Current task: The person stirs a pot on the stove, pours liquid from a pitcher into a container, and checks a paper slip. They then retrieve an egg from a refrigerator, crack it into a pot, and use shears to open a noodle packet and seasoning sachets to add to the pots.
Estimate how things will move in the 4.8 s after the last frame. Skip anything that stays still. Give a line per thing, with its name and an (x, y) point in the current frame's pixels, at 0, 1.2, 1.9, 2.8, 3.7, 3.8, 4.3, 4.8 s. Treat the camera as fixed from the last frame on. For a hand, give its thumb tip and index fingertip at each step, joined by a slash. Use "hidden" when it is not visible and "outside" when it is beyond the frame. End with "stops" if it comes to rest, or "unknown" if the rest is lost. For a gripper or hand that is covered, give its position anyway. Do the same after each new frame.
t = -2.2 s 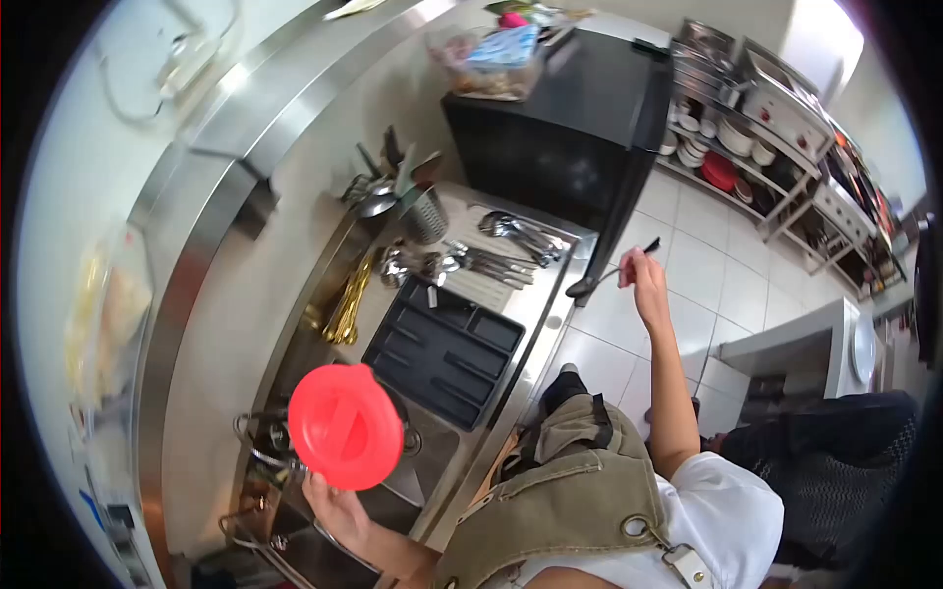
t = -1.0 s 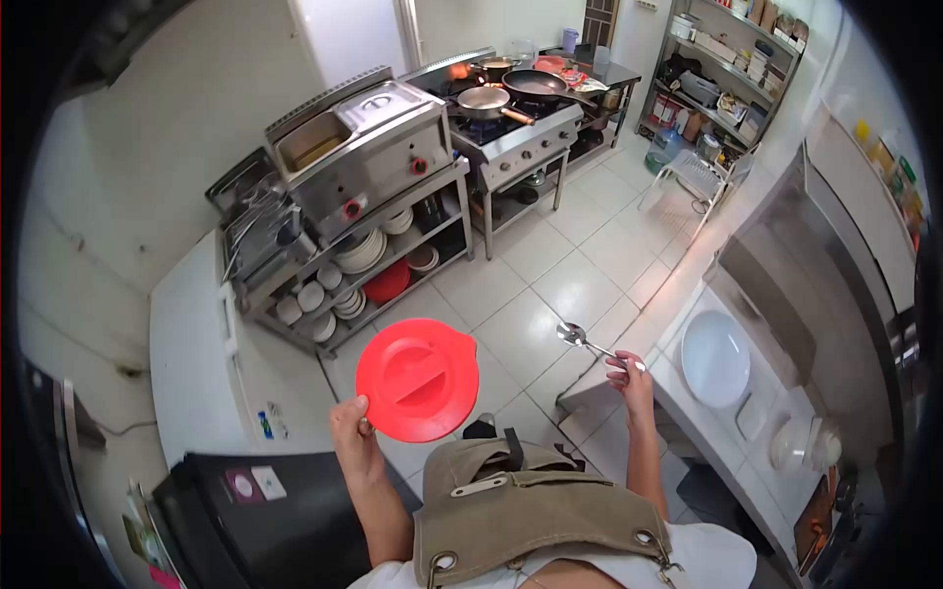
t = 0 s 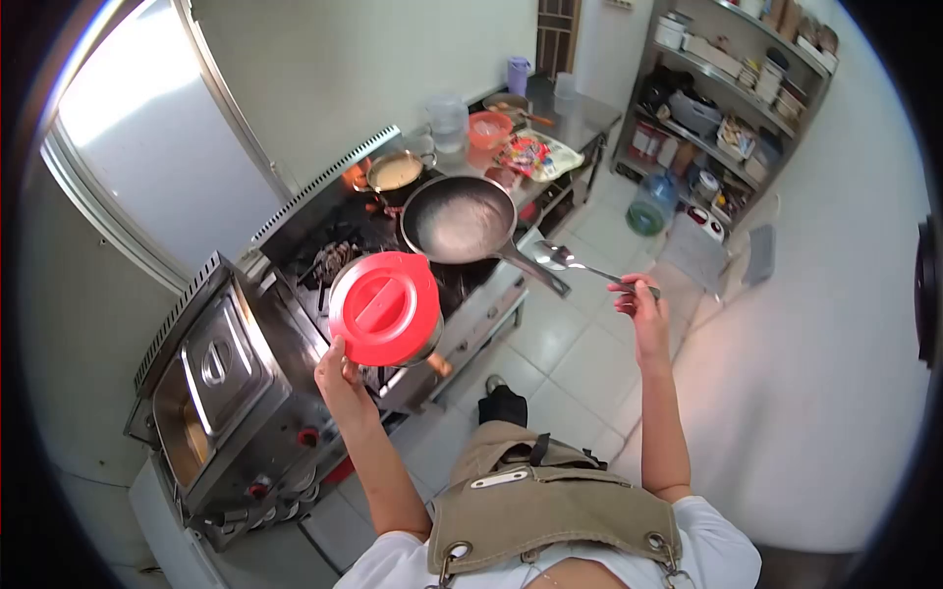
pitcher with red lid: (386, 309) (373, 147) (374, 149) (367, 151) (354, 147) (360, 147) stops
long metal spoon: (595, 271) (422, 129) (422, 136) (420, 141) (421, 136) (418, 132) stops
left hand: (332, 337)/(344, 346) (356, 142)/(356, 154) (361, 135)/(355, 150) (348, 151)/(351, 160) (331, 154)/(335, 157) (337, 151)/(341, 156) (346, 140)/(347, 151) (347, 138)/(345, 150)
right hand: (641, 281)/(625, 279) (440, 117)/(433, 125) (438, 125)/(429, 133) (438, 130)/(430, 137) (438, 126)/(432, 132) (443, 122)/(435, 126) (440, 111)/(432, 118) (434, 115)/(426, 122)

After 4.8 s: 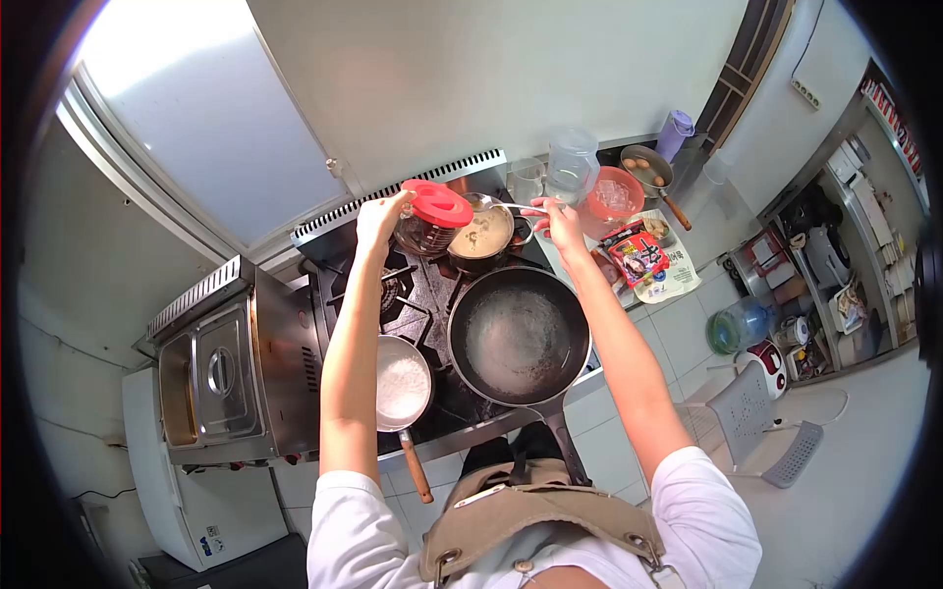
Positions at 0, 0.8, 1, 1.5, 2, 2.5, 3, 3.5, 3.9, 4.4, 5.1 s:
long metal spoon: (513, 206) (511, 208) (510, 209) (510, 210) (513, 216) (508, 227) (511, 198) (511, 206) stops
left hand: (411, 195)/(407, 206) (420, 186)/(407, 199) (419, 184)/(407, 201) (421, 182)/(407, 196) (403, 211)/(404, 225) (388, 211)/(392, 224) (402, 207)/(402, 220) (415, 193)/(404, 200) stops

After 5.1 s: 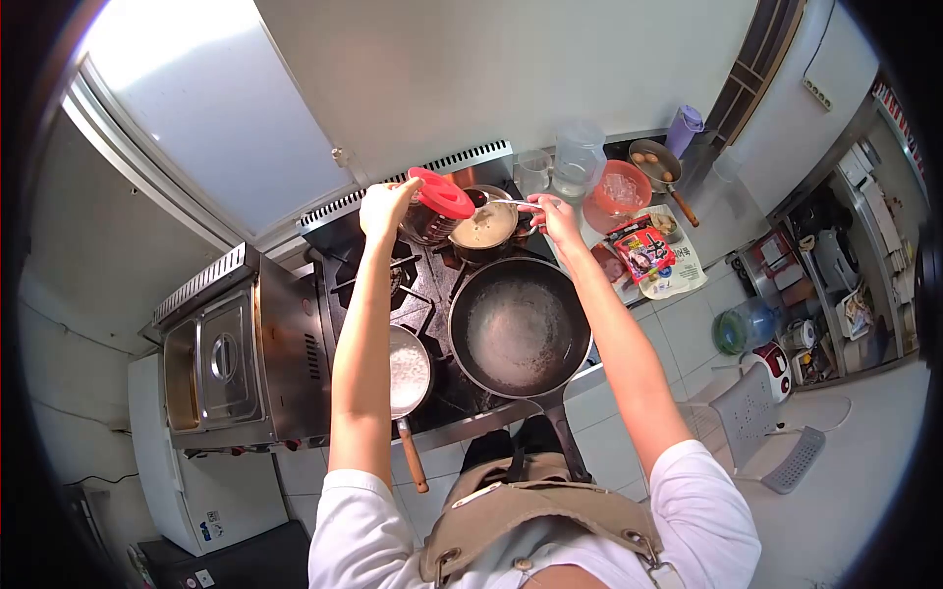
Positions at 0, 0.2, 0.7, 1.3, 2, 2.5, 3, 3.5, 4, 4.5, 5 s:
pitcher with red lid: (436, 205) (436, 204) (433, 202) (371, 227) (268, 439) (266, 424) (263, 427) (267, 416) (268, 429) stops
long metal spoon: (510, 202) (509, 201) (514, 210) (495, 232) (495, 210) (497, 236) (484, 214) (496, 230) (491, 211) (486, 231) (482, 212)
right hand: (541, 197)/(528, 199) (541, 197)/(528, 199) (540, 205)/(527, 207) (506, 231)/(506, 226) (500, 207)/(501, 203) (506, 233)/(506, 231) (488, 210)/(488, 207) (504, 226)/(503, 225) (499, 211)/(499, 210) (491, 224)/(492, 221) (487, 209)/(487, 207)

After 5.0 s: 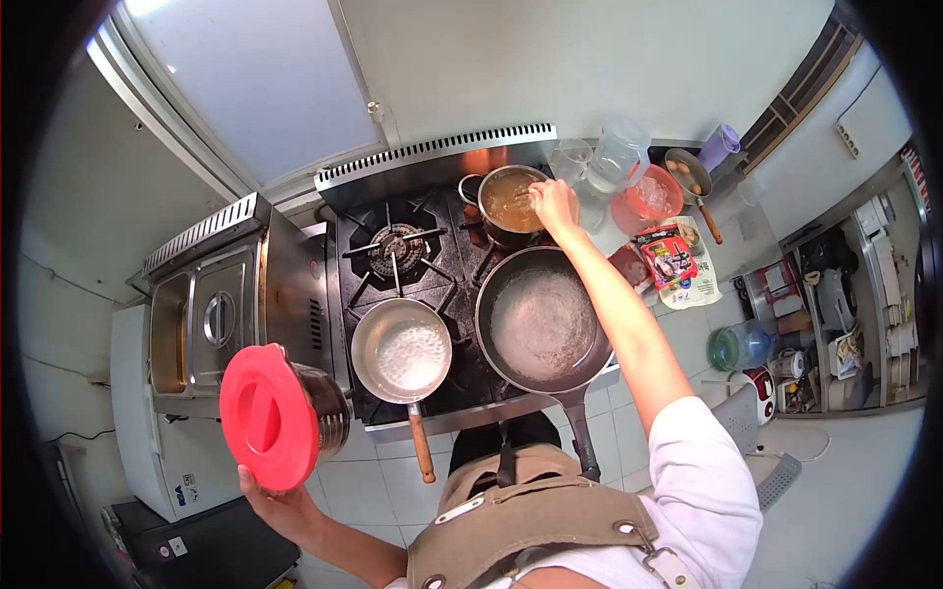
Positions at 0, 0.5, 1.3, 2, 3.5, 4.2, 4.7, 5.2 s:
pitcher with red lid: (281, 417) (279, 419) (274, 443) (291, 426) (503, 196) (496, 192) stops
long metal spoon: (526, 194) (547, 216) (535, 193) (533, 218) (582, 187) (571, 189) stops
left hand: (230, 466)/(250, 469) (232, 471)/(252, 474) (231, 496)/(248, 493) (239, 472)/(258, 473) (478, 175)/(474, 188) (483, 165)/(467, 172) stops
right hand: (533, 192)/(532, 190) (556, 212)/(554, 211) (538, 188)/(537, 187) (542, 214)/(541, 212) (614, 183)/(604, 186) (603, 185)/(594, 187) stops

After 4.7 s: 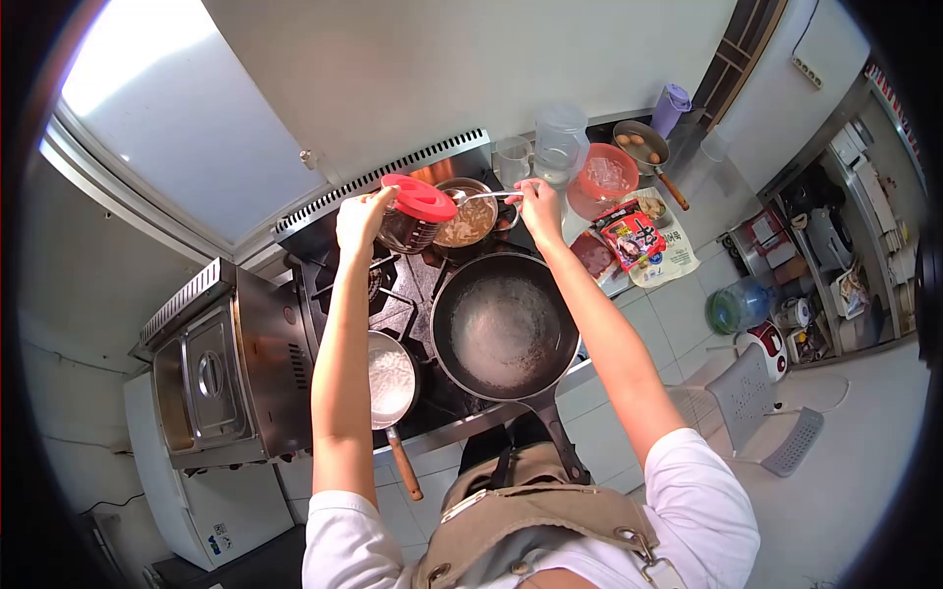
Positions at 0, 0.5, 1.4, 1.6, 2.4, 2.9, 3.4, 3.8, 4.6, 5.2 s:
pitcher with red lid: (414, 214) (413, 213) (414, 212) (409, 212) (293, 292) (251, 434) (245, 451) (248, 461) (250, 457) (243, 462)
long metal spoon: (492, 194) (491, 196) (492, 196) (494, 202) (471, 224) (466, 204) (471, 225) (471, 200) (461, 218) (462, 214)
left hand: (394, 191)/(383, 205) (393, 190)/(383, 200) (391, 199)/(386, 209) (377, 210)/(381, 216) (241, 336)/(252, 330) (207, 483)/(217, 458) (207, 498)/(218, 487) (214, 511)/(224, 487) (216, 507)/(227, 485) (220, 535)/(231, 511)
right hand: (524, 180)/(517, 186) (525, 182)/(516, 188) (522, 185)/(515, 189) (524, 190)/(517, 194) (479, 223)/(477, 220) (472, 199)/(470, 198) (476, 224)/(474, 223) (476, 192)/(474, 191) (462, 210)/(462, 210) (467, 212)/(464, 210)

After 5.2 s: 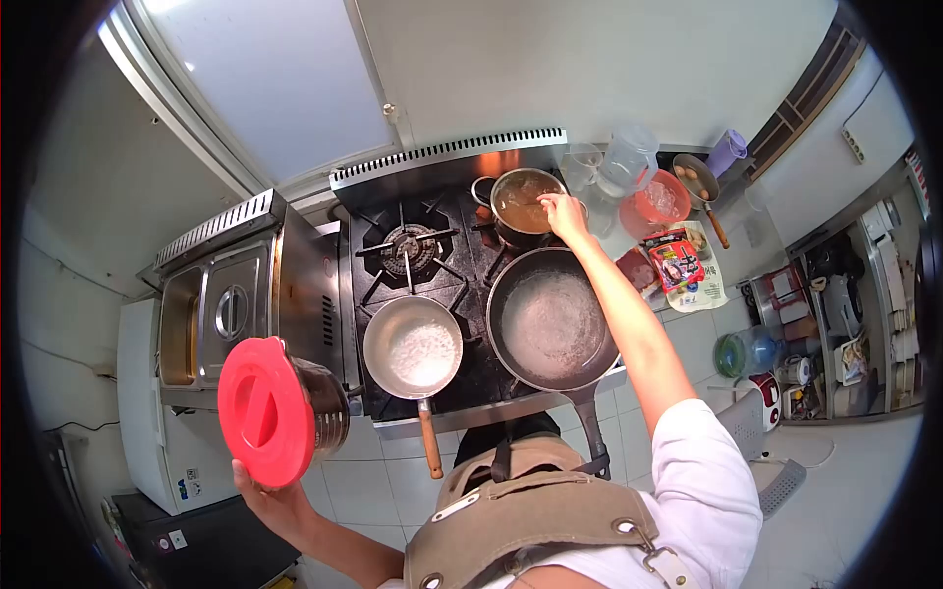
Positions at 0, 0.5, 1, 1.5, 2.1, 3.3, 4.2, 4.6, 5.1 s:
pitcher with red lid: (278, 411) (290, 406) (298, 398) (298, 402) (290, 412) outside outside outside outside
long metal spoon: (538, 203) (555, 223) (586, 231) (580, 225) (582, 234) (476, 518) (224, 562) (201, 571) outside
left hand: (232, 494)/(252, 467) (231, 451)/(251, 455) (239, 445)/(253, 442) (238, 446)/(257, 455) (235, 450)/(257, 473) outside outside unknown
right hand: (544, 202)/(540, 200) (568, 218)/(564, 216) (604, 246)/(602, 239) (601, 238)/(598, 231) (607, 254)/(601, 246) (526, 493)/(521, 512) (209, 537)/(220, 550) (164, 547)/(182, 554) outside

